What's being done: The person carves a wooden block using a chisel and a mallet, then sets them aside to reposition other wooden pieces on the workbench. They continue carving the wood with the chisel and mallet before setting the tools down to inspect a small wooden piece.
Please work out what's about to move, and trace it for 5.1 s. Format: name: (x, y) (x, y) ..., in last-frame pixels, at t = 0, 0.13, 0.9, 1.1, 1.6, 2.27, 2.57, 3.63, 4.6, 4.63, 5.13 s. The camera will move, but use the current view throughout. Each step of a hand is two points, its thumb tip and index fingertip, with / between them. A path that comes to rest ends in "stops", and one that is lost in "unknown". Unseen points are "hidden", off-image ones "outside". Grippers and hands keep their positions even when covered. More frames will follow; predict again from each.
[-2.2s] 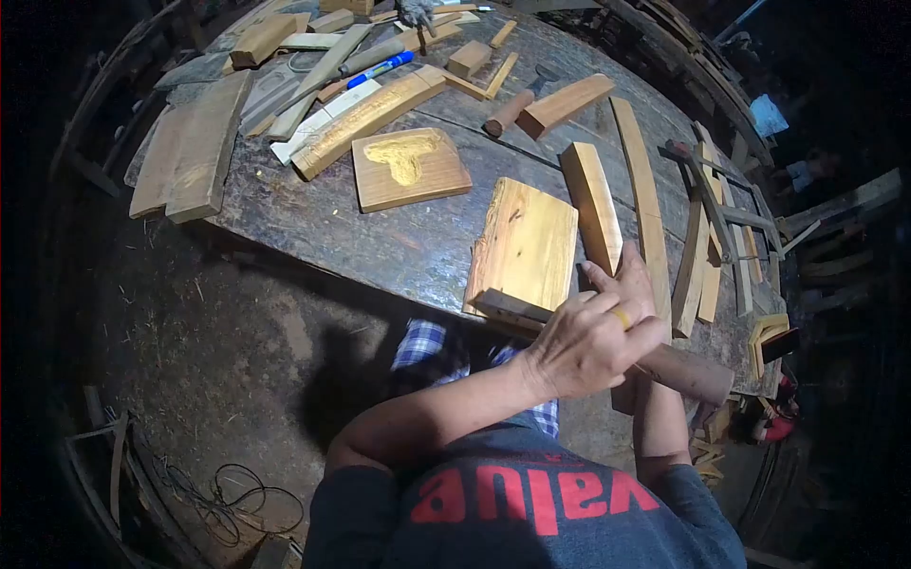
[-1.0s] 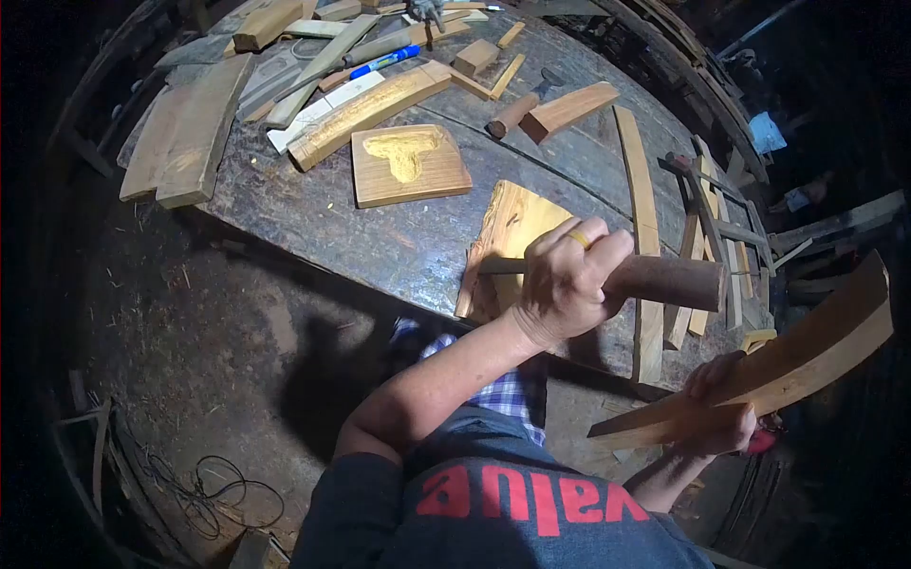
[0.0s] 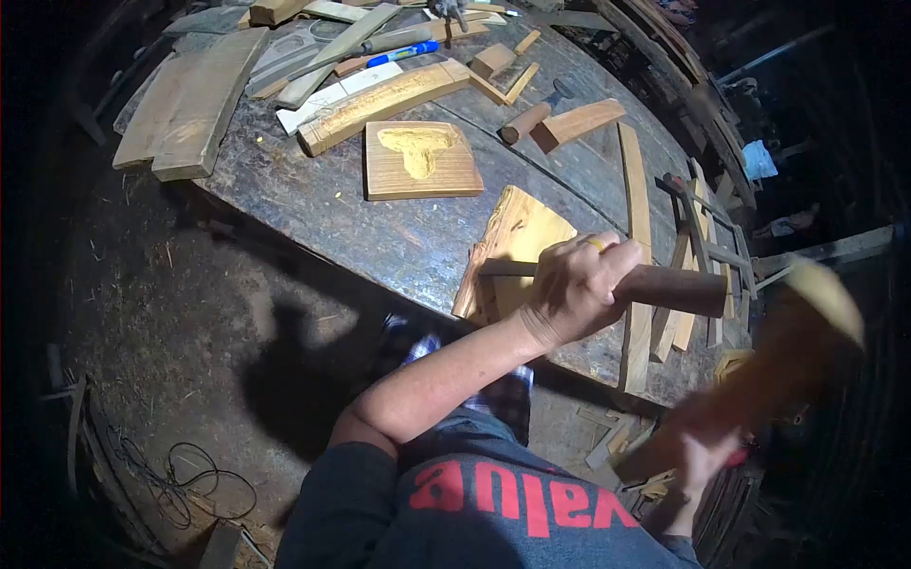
chisel with a round wooden handle: (609, 282) (606, 276) (604, 281) (602, 278) (600, 286) (598, 322) (598, 319) (510, 240) (530, 230) (531, 229) (483, 227)
curved wooden beam (makeshift mallet): (747, 387) (739, 379) (782, 427) (736, 381) (747, 390) (632, 378) (606, 377) (594, 331) stops
left hand: (622, 275)/(621, 265) (627, 271)/(620, 263) (618, 285)/(623, 272) (621, 280)/(624, 268) (641, 290)/(627, 279) (635, 319)/(607, 312) (634, 316)/(606, 312) (571, 222)/(539, 228) unknown
right hand: (706, 448)/(729, 404) (700, 431)/(730, 382) (769, 435)/(765, 406) (697, 454)/(730, 389) (707, 429)/(726, 382) (618, 402)/(619, 369) (592, 399)/(592, 370) (563, 332)/(603, 302) stops

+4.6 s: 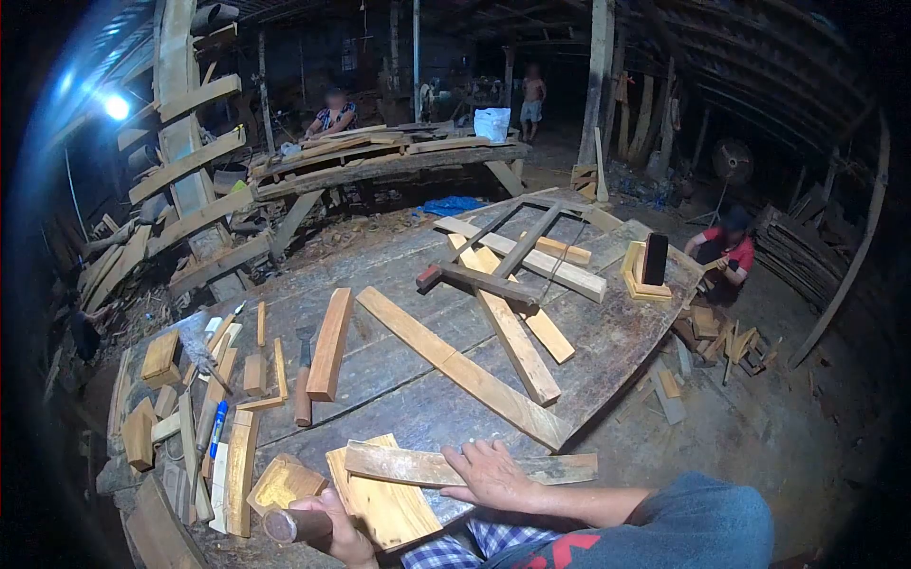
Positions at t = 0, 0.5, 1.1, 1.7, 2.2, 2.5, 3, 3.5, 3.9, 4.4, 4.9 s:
chisel with a round wooden handle: (306, 525) (307, 529) (318, 535) (359, 540) (388, 535) (428, 519) (459, 504) (442, 504) (432, 509) (427, 505) (413, 500)
curved wooden beam (makeshift mallet): (464, 469) (464, 469) (463, 471) (454, 469) (467, 451) (470, 458) (469, 493) (473, 504) (467, 500) stops
left hand: (326, 494)/(323, 510) (327, 502)/(326, 515) (333, 502)/(334, 519) (374, 538)/(355, 528) (396, 533)/(380, 520) (433, 518)/(417, 511) (479, 499)/(458, 488) (460, 501)/(437, 488) (447, 505)/(429, 492) (445, 500)/(426, 488) (428, 495)/(407, 485)
right hand: (447, 492)/(447, 450) (447, 492)/(447, 451) (449, 492)/(448, 453) (469, 494)/(470, 450) (476, 487)/(485, 449) (492, 497)/(488, 464) (503, 525)/(498, 498) (493, 530)/(489, 495) stops

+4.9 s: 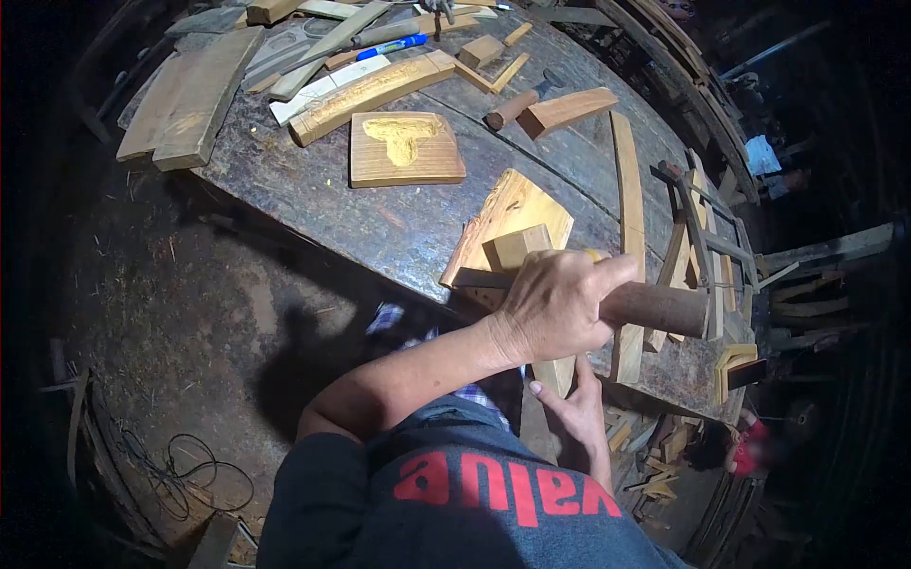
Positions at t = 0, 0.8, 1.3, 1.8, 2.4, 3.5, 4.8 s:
chisel with a round wooden handle: (587, 297) (589, 288) (591, 294) (583, 290) (472, 242) (495, 249) (478, 242)
curved wooden beam (makeshift mallet): (548, 334) (552, 332) (689, 355) (562, 323) (552, 305) (554, 305) (612, 281)
left hand: (600, 308)/(611, 282) (609, 296)/(612, 272) (596, 305)/(608, 277) (613, 298)/(595, 276) (528, 252)/(495, 237) (552, 254)/(513, 240) (547, 250)/(525, 247)
right hand: (533, 384)/(560, 358) (538, 385)/(562, 359) (647, 431)/(665, 374) (581, 367)/(603, 348) (573, 341)/(596, 318) (572, 339)/(600, 324) (641, 281)/(653, 280)

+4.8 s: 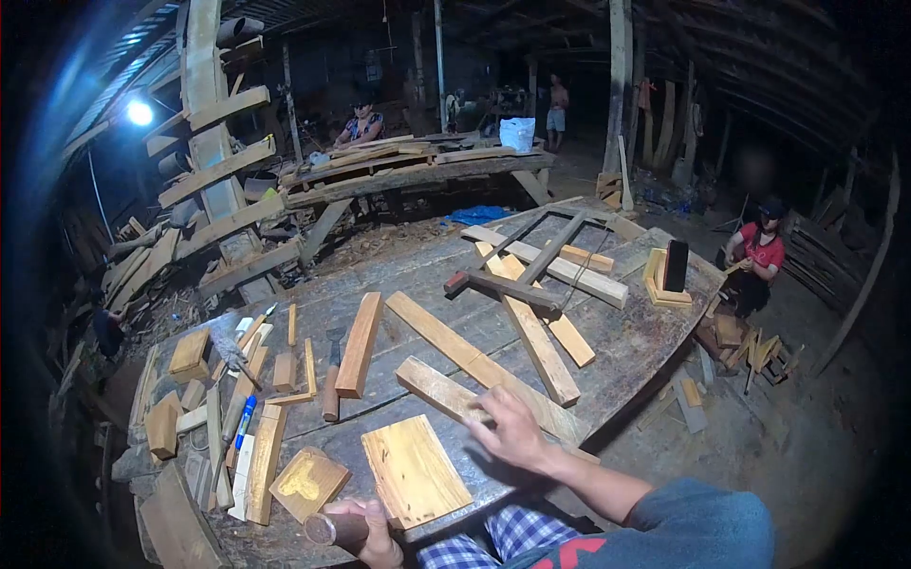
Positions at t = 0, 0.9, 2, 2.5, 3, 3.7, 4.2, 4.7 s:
chisel with a round wooden handle: (346, 529) (351, 530) (357, 527) (355, 524) (356, 517) (419, 490) (442, 493) (431, 490)
curved wooden beam (makeshift mallet): (487, 415) (490, 418) (490, 418) (490, 418) (491, 416) (538, 400) (661, 419) (555, 422)
left hand: (377, 501)/(371, 506) (376, 502)/(362, 511) (384, 505)/(370, 514) (382, 500)/(370, 513) (377, 492)/(366, 502) (433, 481)/(415, 474) (459, 477)/(448, 472) (452, 483)/(434, 476)
right hand: (470, 424)/(478, 411) (741, 567)/outside (468, 431)/(474, 395) (471, 438)/(475, 401) (477, 435)/(495, 406) (540, 455)/(543, 410) (643, 477)/(610, 418) (582, 483)/(571, 435)

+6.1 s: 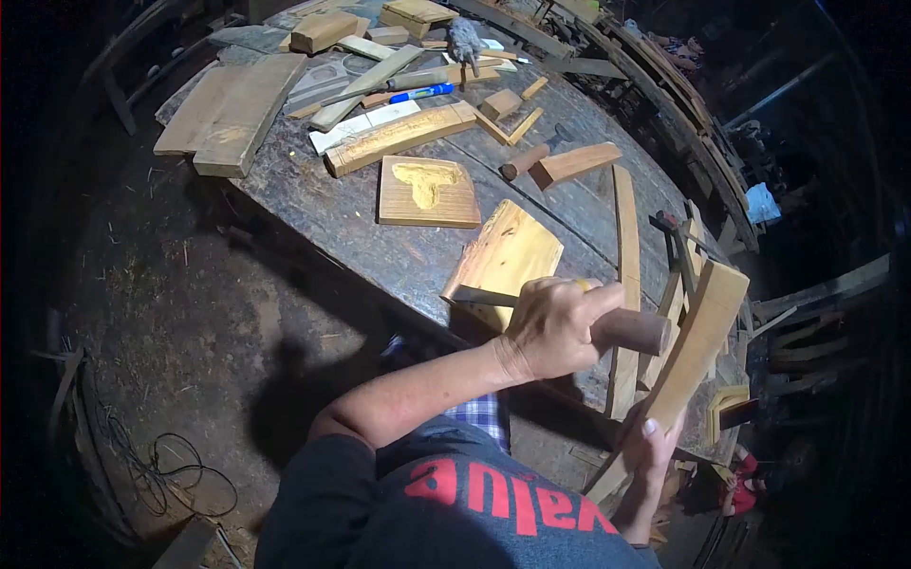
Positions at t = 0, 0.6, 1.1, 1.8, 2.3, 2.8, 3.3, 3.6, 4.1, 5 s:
chisel with a round wooden handle: (572, 317) (579, 318) (573, 315) (569, 289) (564, 279) (564, 276) (563, 316) (573, 327) (567, 310) (565, 297)
curved wooden beam (makeshift mallet): (676, 381) (663, 382) (710, 400) (683, 367) (755, 372) (791, 406) (681, 354) (630, 354) (632, 352) (687, 353)
left hand: (612, 327)/(605, 309) (627, 330)/(614, 315) (623, 322)/(597, 310) (601, 290)/(596, 280) (607, 278)/(594, 268) (604, 275)/(598, 263) (612, 320)/(606, 307) (628, 337)/(599, 326) (615, 320)/(609, 308) (618, 301)/(598, 289)
right hand: (637, 428)/(661, 382) (632, 424)/(650, 383) (674, 439)/(683, 395) (652, 434)/(677, 383) (666, 406)/(713, 357) (694, 445)/(694, 401) (650, 391)/(694, 359) (609, 396)/(635, 366) (611, 396)/(638, 359) (644, 393)/(693, 367)

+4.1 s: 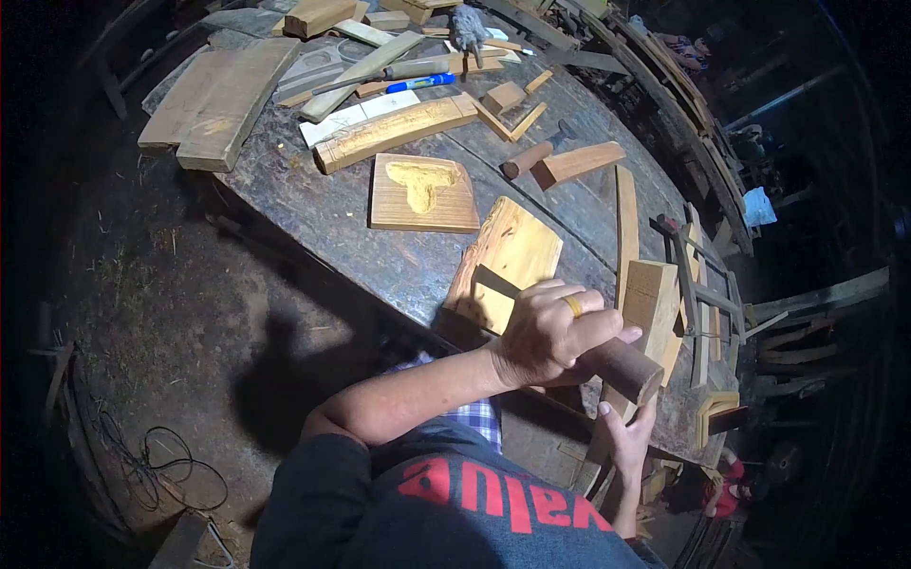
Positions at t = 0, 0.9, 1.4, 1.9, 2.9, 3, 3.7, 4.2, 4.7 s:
chisel with a round wooden handle: (572, 333) (571, 321) (572, 296) (575, 289) (574, 275) stops
curved wooden beam (makeshift mallet): (631, 367) (685, 370) (770, 426) (764, 453) (696, 358) (772, 395) (685, 365) (733, 383) (768, 445)
left hand: (621, 346)/(616, 333) (626, 327)/(607, 315) (615, 299)/(602, 288) (616, 288)/(604, 277) (612, 271)/(602, 260) (613, 276)/(603, 264) (619, 272)/(606, 263) (614, 280)/(606, 269) (616, 285)/(610, 273)
right hand: (607, 410)/(635, 373) (641, 408)/(690, 383) (704, 455)/(745, 397) (711, 511)/(728, 429) (641, 436)/(683, 389) (709, 443)/(745, 381) (650, 430)/(698, 372) (677, 435)/(700, 370) (647, 433)/(689, 373)

